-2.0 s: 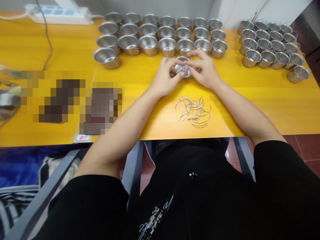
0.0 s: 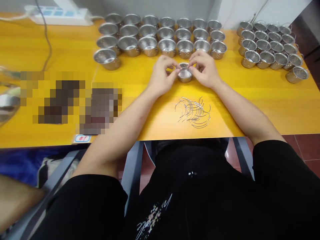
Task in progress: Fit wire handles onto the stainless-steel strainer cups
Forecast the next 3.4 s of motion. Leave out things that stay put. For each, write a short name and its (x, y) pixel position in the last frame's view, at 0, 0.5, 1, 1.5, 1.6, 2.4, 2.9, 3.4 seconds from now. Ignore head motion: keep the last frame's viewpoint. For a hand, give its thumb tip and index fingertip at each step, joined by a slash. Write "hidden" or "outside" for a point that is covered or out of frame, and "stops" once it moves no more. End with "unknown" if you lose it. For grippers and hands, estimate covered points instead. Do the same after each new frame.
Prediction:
stainless-steel strainer cup: (185, 73) (184, 74) (184, 76) (183, 75) (183, 74) (184, 79) stops
thin curved wire handle: (184, 68) (184, 68) (184, 69) (183, 69) (183, 69) (183, 71) (184, 75) (183, 72)
left hand: (184, 71)/(180, 71) (181, 72)/(180, 70) (183, 71)/(182, 70) (180, 73)/(180, 73) (180, 74)/(179, 75) (180, 74)/(181, 72) (182, 79)/(180, 77) (182, 75)/(181, 74)
right hand: (182, 66)/(187, 69) (181, 67)/(186, 68) (180, 68)/(186, 69) (181, 71)/(185, 72) (180, 72)/(186, 72) (178, 71)/(186, 70) (181, 77)/(188, 77) (177, 72)/(187, 73)

